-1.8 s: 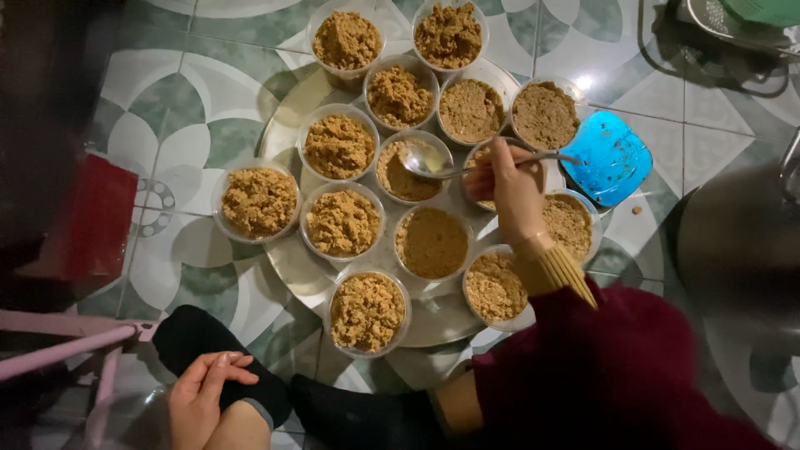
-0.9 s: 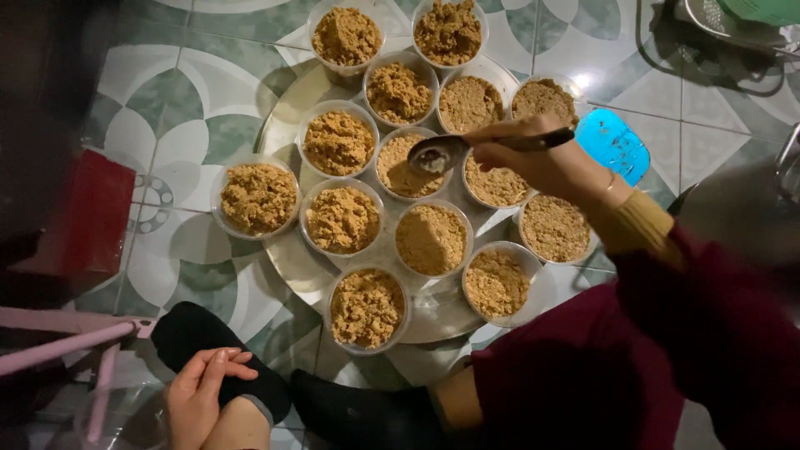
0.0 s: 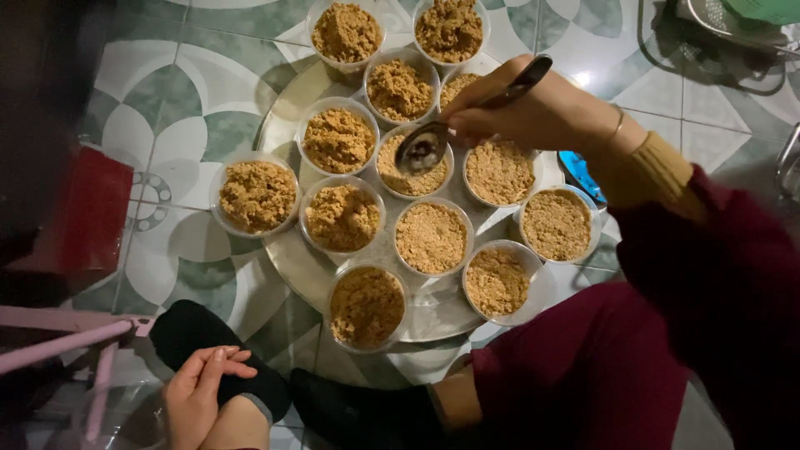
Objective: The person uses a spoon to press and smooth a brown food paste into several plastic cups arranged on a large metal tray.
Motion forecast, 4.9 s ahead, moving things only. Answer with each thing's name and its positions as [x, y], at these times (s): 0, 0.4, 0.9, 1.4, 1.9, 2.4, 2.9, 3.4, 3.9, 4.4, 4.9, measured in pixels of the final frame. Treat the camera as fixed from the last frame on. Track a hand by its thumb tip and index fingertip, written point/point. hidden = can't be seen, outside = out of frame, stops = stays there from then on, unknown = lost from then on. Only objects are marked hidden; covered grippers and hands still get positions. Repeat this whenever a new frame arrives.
metal spoon: [469, 117] [463, 118] [428, 179] [410, 205] [399, 216] [400, 207] [394, 200] [407, 198] [412, 214] [418, 218] [417, 239]
right hand: [452, 137]/[440, 132] [449, 119]/[445, 123] [425, 160]/[415, 174] [399, 197]/[399, 211] [392, 212]/[392, 218] [391, 203]/[387, 211] [390, 192]/[389, 203] [413, 176]/[403, 195] [424, 200]/[407, 215] [429, 202]/[413, 219] [429, 221]/[414, 233]

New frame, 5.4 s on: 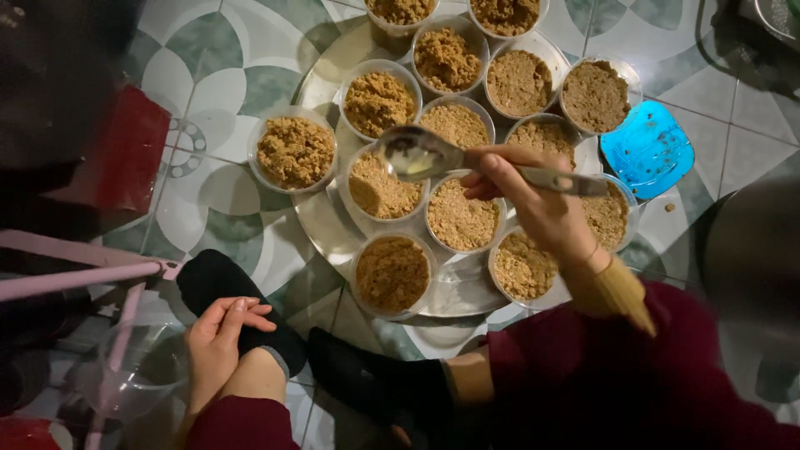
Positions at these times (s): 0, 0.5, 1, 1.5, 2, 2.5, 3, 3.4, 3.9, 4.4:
metal spoon: [485, 166] [474, 155] [475, 134] [440, 163] [469, 274] [470, 270] [457, 285] [447, 297] [454, 284] [436, 285]
clear plastic cup of brown paste: [392, 274] [392, 274] [392, 274] [392, 274] [392, 274] [392, 274] [392, 274] [392, 274] [381, 260] [363, 272]
left hand: [241, 304]/[255, 302] [243, 304]/[256, 302] [241, 306]/[257, 305] [242, 307]/[256, 306] [239, 307]/[254, 308] [239, 304]/[257, 307] [241, 304]/[259, 307] [258, 285]/[269, 291] [360, 250]/[356, 256] [348, 283]/[351, 291]
right hand: [489, 160]/[470, 154] [468, 159]/[452, 149] [470, 135]/[456, 133] [442, 150]/[433, 161] [473, 262]/[460, 268] [467, 256]/[457, 271] [450, 276]/[440, 283] [439, 292]/[431, 295] [444, 281]/[438, 287] [429, 285]/[421, 284]

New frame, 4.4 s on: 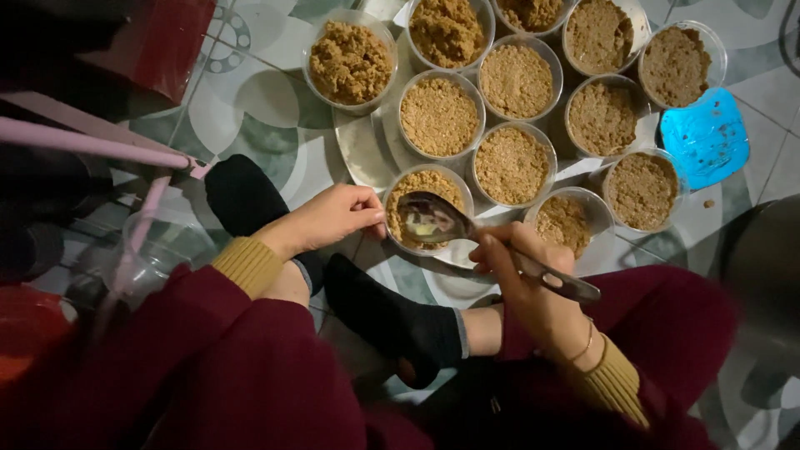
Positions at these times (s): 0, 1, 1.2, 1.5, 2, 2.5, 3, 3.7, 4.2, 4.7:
metal spoon: [492, 241] [493, 236] [488, 242] [482, 243] [485, 241] [486, 251] [511, 225] [505, 206] [519, 220] [526, 255]
clear plastic cup of brown paste: [429, 209] [412, 207] [412, 207] [412, 207] [412, 207] [412, 207] [412, 207] [423, 209] [421, 210] [435, 211]
left hand: [384, 219]/[385, 228] [351, 189]/[354, 196] [306, 182]/[308, 183] [293, 294]/[288, 288] [371, 273]/[354, 278] [331, 307]/[319, 299] [253, 244]/[253, 245] [385, 204]/[383, 201] [380, 204]/[378, 206] [387, 235]/[390, 245]
right hand: [486, 240]/[476, 236] [475, 229]/[467, 236] [473, 239]/[467, 239] [471, 242]/[465, 240] [472, 245]/[463, 237] [479, 256]/[470, 241] [497, 199]/[491, 229] [513, 177]/[498, 205] [534, 194]/[514, 218] [538, 229]/[521, 251]

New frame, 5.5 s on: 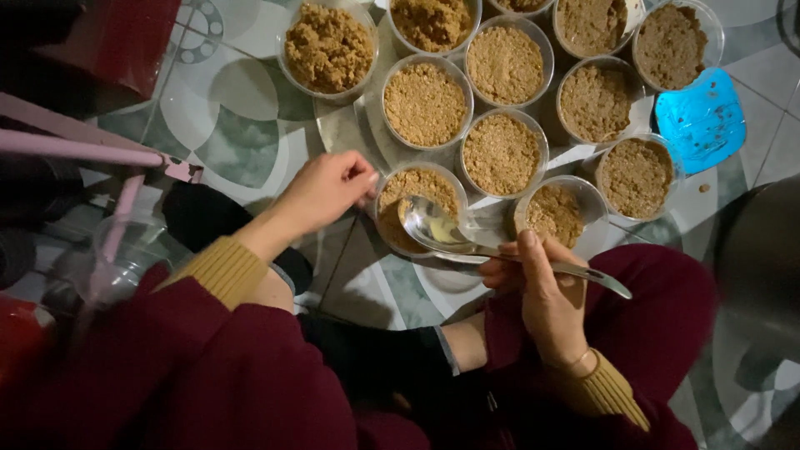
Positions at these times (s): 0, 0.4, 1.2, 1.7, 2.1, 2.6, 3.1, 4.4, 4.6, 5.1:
metal spoon: [505, 252] [511, 256] [500, 258] [504, 254] [512, 255] [518, 257] [516, 260] [560, 270] [576, 261] [595, 255]
large round metal tray: [492, 94] [492, 94] [492, 94] [492, 94] [492, 94] [492, 94] [492, 94] [516, 92] [515, 86] [509, 85]
clear plastic cup of brown paste: [420, 209] [414, 214] [417, 216] [414, 217] [417, 217] [423, 218] [538, 233] stops
left hand: [375, 185]/[373, 187] [379, 195]/[373, 199] [376, 237]/[366, 242] [385, 193]/[376, 199] [375, 226]/[370, 233] [386, 241]/[384, 258] [355, 217]/[356, 210] [344, 233]/[340, 239] [299, 167]/[306, 168] [333, 83]/[330, 98]
right hand: [530, 228]/[504, 248] [534, 233]/[510, 253] [516, 233]/[502, 262] [515, 236]/[502, 265] [529, 234]/[512, 263] [536, 236]/[521, 266] [552, 238]/[537, 259] [598, 251]/[570, 267] [616, 247]/[585, 260] [639, 241]/[608, 258]

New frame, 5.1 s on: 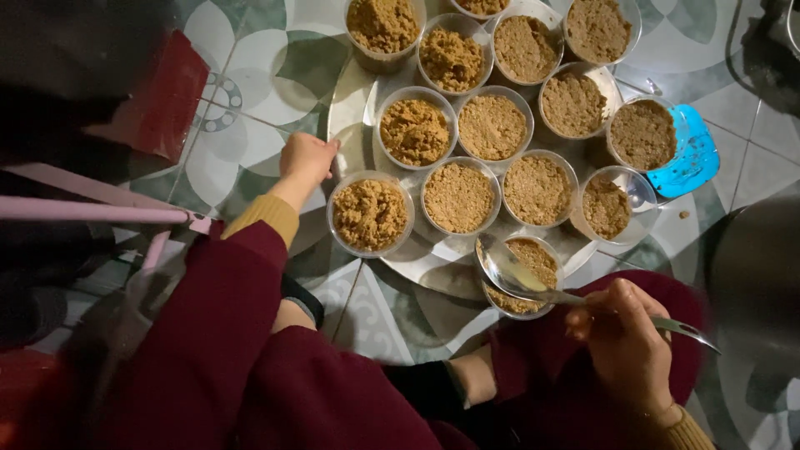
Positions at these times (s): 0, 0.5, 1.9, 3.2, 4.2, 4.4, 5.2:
metal spoon: [581, 301] [590, 307] [518, 343] [516, 295] [510, 334] [519, 336] [508, 314]
large round metal tray: [492, 148] [494, 162] [478, 188] stops
clear plastic cup of brown paste: [370, 214] [370, 214] [445, 294] [439, 288] [439, 294] [433, 292] [421, 273]
left hand: [335, 146]/[332, 159] [335, 171]/[334, 184] [407, 277]/[403, 286] [397, 299]/[381, 302] [396, 293]/[387, 300] [393, 288]/[383, 295] [382, 281]/[377, 290]
right hand: [620, 288]/[594, 304] [612, 307]/[599, 311] [514, 342]/[515, 349] [513, 308]/[502, 293] [517, 366]/[508, 346] [530, 355]/[515, 342] [496, 314]/[489, 313]

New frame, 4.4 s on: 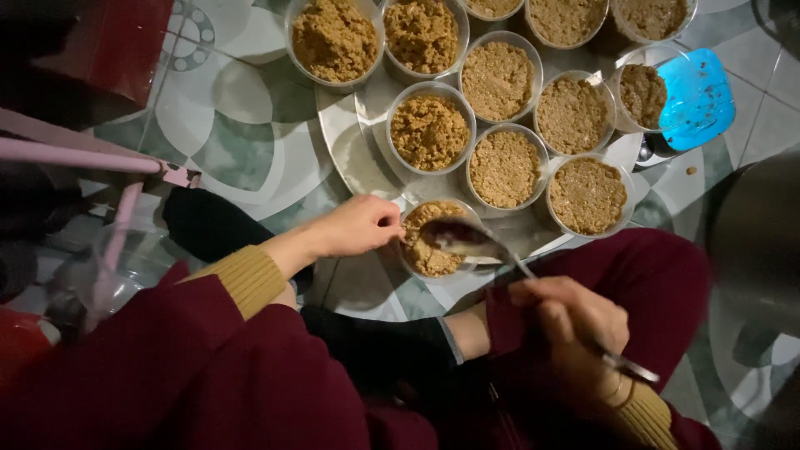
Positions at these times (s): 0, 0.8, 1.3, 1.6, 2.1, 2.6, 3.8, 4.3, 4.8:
metal spoon: [530, 283] [519, 259] [501, 249] [494, 249] [498, 254] [498, 244] [492, 253] [492, 260] [494, 264]
clear plastic cup of brown paste: [439, 239] [427, 219] [430, 220] [429, 221] [429, 222] [426, 224] [427, 227] [430, 226] [434, 227]
left hand: [396, 234]/[386, 241] [385, 226]/[380, 236] [385, 228]/[383, 235] [381, 232]/[381, 235] [380, 225]/[380, 231] [378, 218]/[380, 223] [377, 218]/[376, 224] [374, 218]/[373, 225] [367, 211]/[368, 219]
right hand: [541, 302]/[525, 288] [507, 259]/[499, 258] [494, 251]/[485, 256] [487, 255]/[482, 259] [487, 256]/[479, 260] [489, 240]/[480, 247] [483, 251]/[476, 258] [486, 263]/[476, 264] [490, 261]/[479, 267]

